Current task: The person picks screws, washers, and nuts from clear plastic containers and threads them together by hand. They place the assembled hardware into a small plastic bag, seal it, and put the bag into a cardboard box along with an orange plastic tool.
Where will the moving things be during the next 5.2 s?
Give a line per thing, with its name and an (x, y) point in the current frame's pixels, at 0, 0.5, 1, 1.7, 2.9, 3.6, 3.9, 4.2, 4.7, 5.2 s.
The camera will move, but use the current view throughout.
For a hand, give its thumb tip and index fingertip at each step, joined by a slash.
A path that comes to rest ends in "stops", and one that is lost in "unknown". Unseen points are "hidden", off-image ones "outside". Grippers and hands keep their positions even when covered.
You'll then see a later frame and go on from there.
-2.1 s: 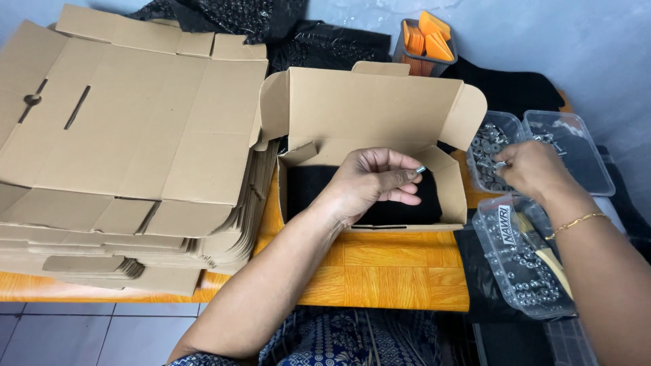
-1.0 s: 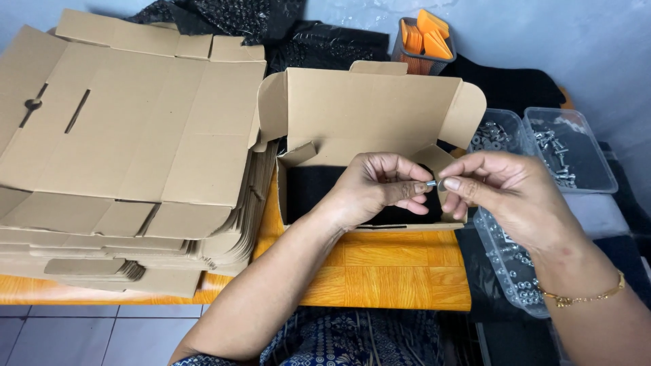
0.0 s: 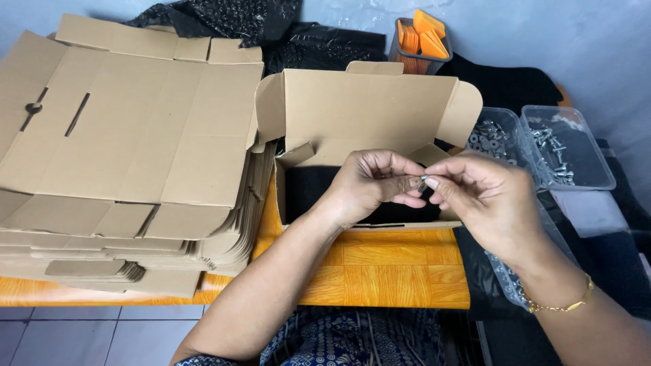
silver screw: (422, 181) (415, 167) (421, 169) (424, 176) (400, 175) (400, 175) (400, 173) stops
flat metal washer: (423, 183) (416, 170) (422, 170) (423, 177) (399, 176) (400, 176) (400, 174) stops
left hand: (417, 184)/(424, 174) (416, 172)/(416, 164) (415, 176)/(418, 167) (416, 179)/(425, 161) (397, 176)/(412, 171) (397, 173)/(411, 171) (407, 180)/(412, 170) (410, 182)/(414, 173) stops
right hand: (430, 186)/(426, 174) (422, 174)/(419, 166) (427, 171)/(426, 160) (420, 184)/(424, 166) (523, 260)/(513, 253) (504, 251)/(499, 239) (493, 244)/(492, 242) (507, 236)/(504, 232) (491, 242)/(486, 236) (497, 232)/(497, 228)

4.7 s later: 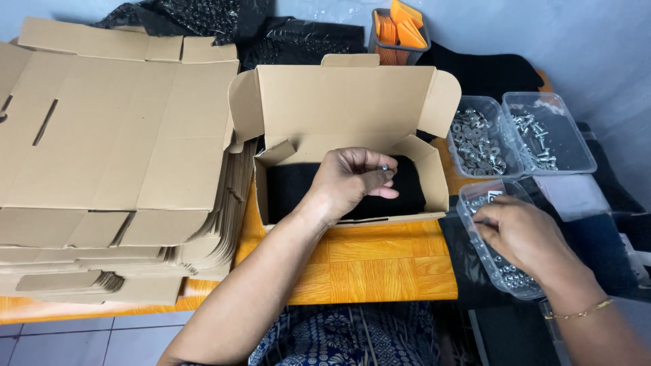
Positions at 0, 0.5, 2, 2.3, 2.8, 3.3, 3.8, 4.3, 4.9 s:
silver screw: (384, 168) (387, 169) (395, 181) (397, 180) (401, 181) (404, 183) (404, 191) (404, 196) (405, 184)
small lock washer: hidden (481, 214) (393, 182) (396, 180) (401, 180) (405, 180) (404, 191) (405, 195) (405, 185)
left hand: (393, 176)/(397, 166) (396, 177)/(399, 166) (398, 193)/(401, 174) (403, 193)/(401, 173) (402, 193)/(401, 174) (405, 195)/(403, 176) (405, 198)/(409, 187) (403, 203)/(408, 190) (403, 190)/(405, 177)
right hand: (478, 232)/(473, 226) (483, 221)/(483, 218) (403, 179)/(394, 184) (404, 175)/(399, 176) (400, 180)/(399, 175) (408, 183)/(406, 174) (409, 197)/(400, 187) (412, 202)/(400, 189) (409, 191)/(400, 175)

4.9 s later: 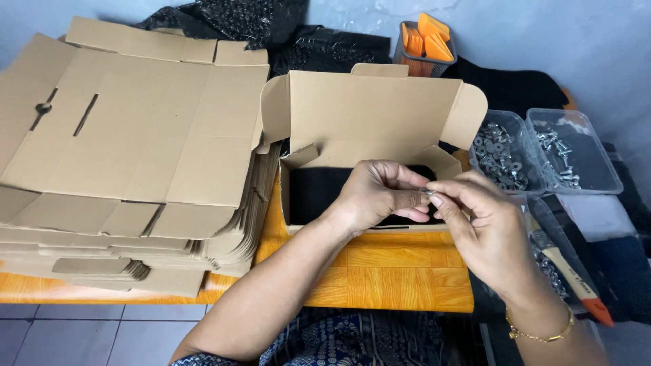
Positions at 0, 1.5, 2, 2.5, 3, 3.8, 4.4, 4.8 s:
silver screw: (428, 193) (430, 213) (426, 200) (421, 193) (421, 194) (425, 201) (422, 203) (421, 206)
small lock washer: (430, 193) (432, 213) hidden hidden hidden hidden hidden hidden
left hand: (427, 198)/(429, 186) (431, 217)/(433, 208) (424, 208)/(426, 196) (422, 201)/(422, 189) (422, 203)/(422, 191) (424, 211)/(426, 196) (427, 210)/(425, 207) (427, 213)/(425, 209)
right hand: (434, 200)/(426, 184) (441, 216)/(435, 206) (484, 211)/(481, 198) (530, 280)/(526, 275) (511, 274)/(507, 275) (434, 205)/(436, 197) (428, 213)/(428, 198) (425, 211)/(423, 202)

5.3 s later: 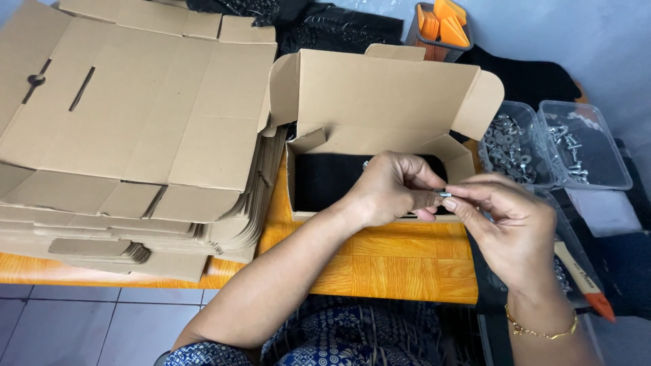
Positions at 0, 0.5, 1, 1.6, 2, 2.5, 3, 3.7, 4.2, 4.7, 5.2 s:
right hand: (447, 201)/(449, 190) (437, 201)/(454, 207) (451, 201)/(449, 191) (451, 205)/(447, 188) (446, 200)/(451, 174) (443, 202)/(441, 189) (443, 198)/(448, 204) (447, 196)/(453, 180) (445, 204)/(447, 184) (444, 202)/(442, 190) (443, 202)/(443, 198)

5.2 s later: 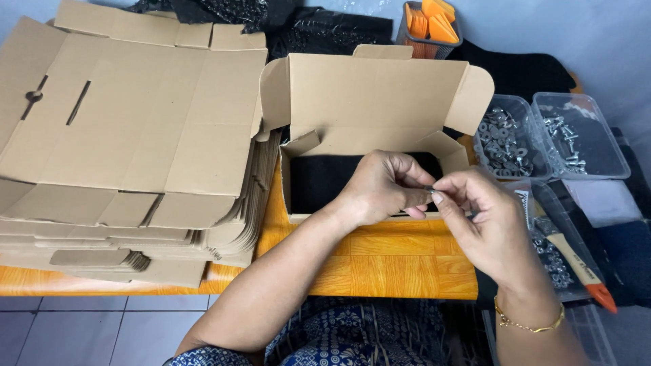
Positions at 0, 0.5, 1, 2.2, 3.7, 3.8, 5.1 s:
left hand: (437, 198)/(434, 191) (436, 197)/(433, 191) (429, 206)/(435, 189) (428, 205)/(435, 186) (428, 209)/(435, 190) stops
right hand: (435, 199)/(435, 195) (437, 199)/(438, 198) (438, 188)/(440, 197) (429, 195)/(431, 190) (439, 186)/(441, 205) stops

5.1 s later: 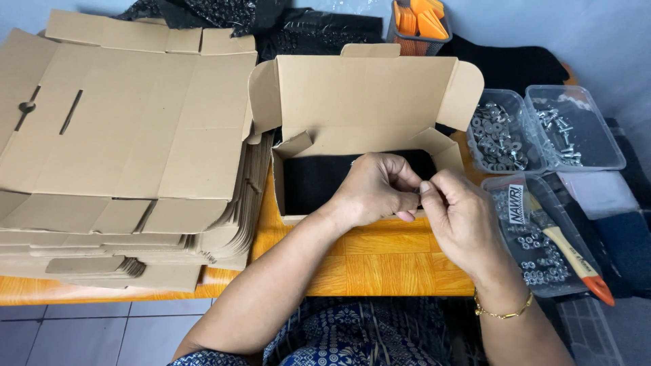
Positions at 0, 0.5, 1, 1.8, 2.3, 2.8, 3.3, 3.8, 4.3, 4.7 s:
silver screw: (419, 190) (419, 189) (419, 189) (414, 173) hidden hidden hidden hidden hidden hidden
left hand: (420, 208)/(422, 190) (421, 207)/(422, 190) (419, 207)/(423, 191) (405, 177)/(410, 156) (364, 178)/(365, 170) (364, 179)/(370, 170) (392, 160)/(387, 138) (394, 154)/(387, 140) (395, 158)/(389, 144) (395, 160)/(387, 148)
right hand: (428, 182)/(429, 196) (428, 179)/(430, 198) (428, 178)/(433, 204) (416, 169)/(416, 170) (390, 171)/(382, 166) (386, 171)/(375, 162) (473, 158)/(470, 150) (574, 188)/(598, 207) (540, 201)/(578, 183) (569, 200)/(589, 188)

